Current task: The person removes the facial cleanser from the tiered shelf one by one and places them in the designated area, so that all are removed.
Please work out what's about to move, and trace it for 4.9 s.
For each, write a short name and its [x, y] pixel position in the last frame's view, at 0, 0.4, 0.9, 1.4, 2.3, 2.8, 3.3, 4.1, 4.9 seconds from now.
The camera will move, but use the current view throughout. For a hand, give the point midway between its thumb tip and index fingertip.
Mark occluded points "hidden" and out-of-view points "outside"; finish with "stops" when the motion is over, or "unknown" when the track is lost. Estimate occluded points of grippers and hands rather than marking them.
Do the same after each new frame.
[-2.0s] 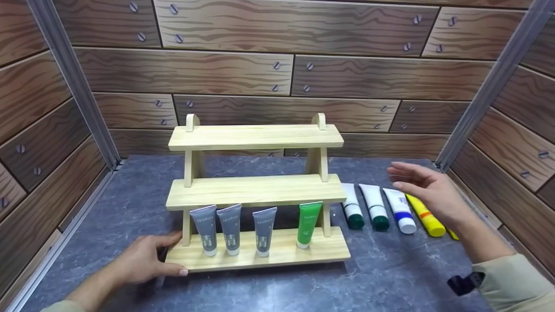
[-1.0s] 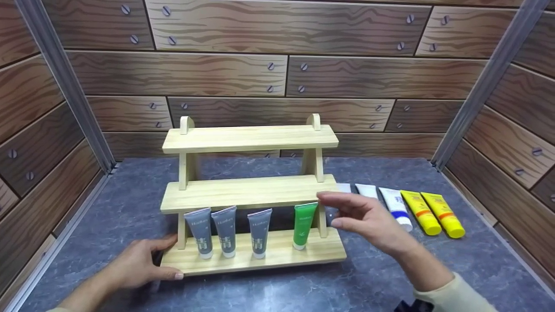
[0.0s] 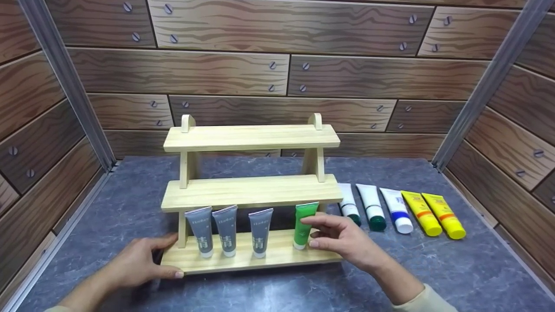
green tube with white cap: [303, 225] [305, 228] [316, 234] [343, 232] [373, 234] [367, 245] [367, 251] [365, 258] [364, 259]
right hand: [313, 233] [312, 229] [320, 228] [347, 226] [376, 226] [369, 236] [367, 241] [364, 249] [364, 249]

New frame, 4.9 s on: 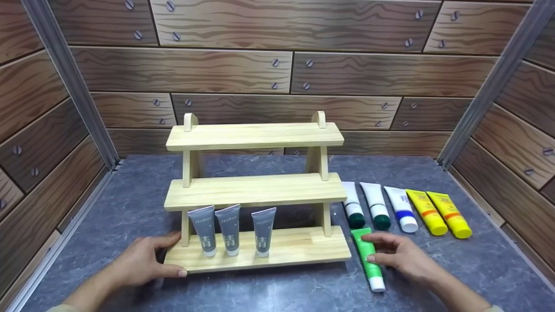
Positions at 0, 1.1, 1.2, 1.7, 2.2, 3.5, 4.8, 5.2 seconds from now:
right hand: [368, 248] [367, 249] [366, 249] [367, 246] [372, 249] [328, 236] [275, 243] [271, 246]

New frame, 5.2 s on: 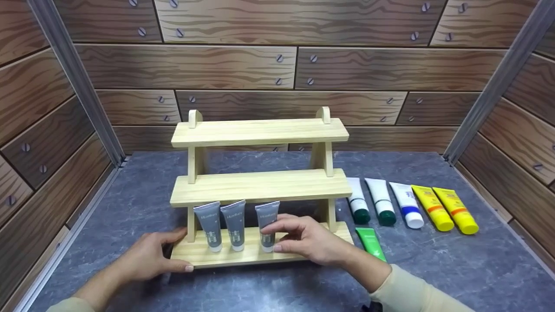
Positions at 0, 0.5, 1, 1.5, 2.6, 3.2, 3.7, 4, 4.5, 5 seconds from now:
gray tube with white cap: [268, 226] [273, 232] [281, 232] [290, 230] [333, 236] [365, 237] [391, 237] [399, 238] [402, 243] [402, 252]
right hand: [276, 241] [278, 237] [287, 233] [296, 232] [336, 235] [368, 235] [394, 233] [401, 233] [402, 237] [403, 246]

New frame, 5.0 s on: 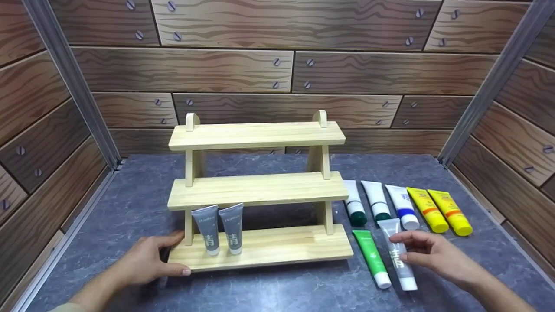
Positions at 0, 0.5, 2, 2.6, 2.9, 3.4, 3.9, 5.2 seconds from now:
right hand: [398, 248] [400, 251] [396, 252] [395, 252] [395, 252] [395, 251] [396, 251] [397, 233]

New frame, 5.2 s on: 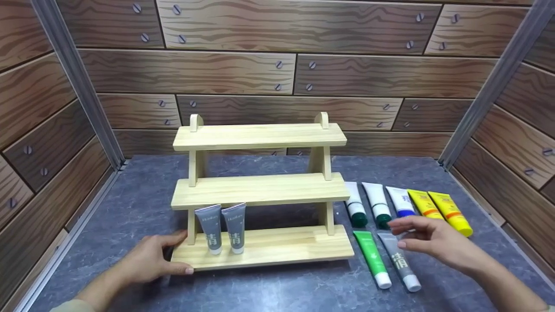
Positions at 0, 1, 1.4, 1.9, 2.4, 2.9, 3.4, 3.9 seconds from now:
gray tube with white cap: [235, 228] [235, 228] [235, 228] [235, 228] [236, 228] [236, 228] [247, 236] [259, 238]
right hand: [398, 234] [301, 228] [267, 235] [248, 241] [243, 243] [243, 243] [253, 239] [264, 240]

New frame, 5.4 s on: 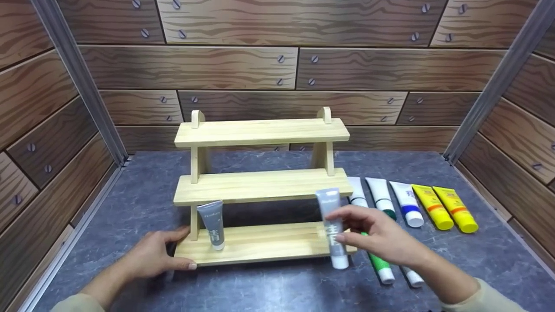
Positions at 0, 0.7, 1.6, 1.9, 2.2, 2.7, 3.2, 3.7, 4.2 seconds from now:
gray tube with white cap: [334, 228] [385, 227] [416, 227] [423, 234] [428, 241] [430, 252] [431, 257] stops
right hand: [337, 230] [387, 227] [415, 225] [422, 230] [425, 237] [428, 247] [428, 252] stops

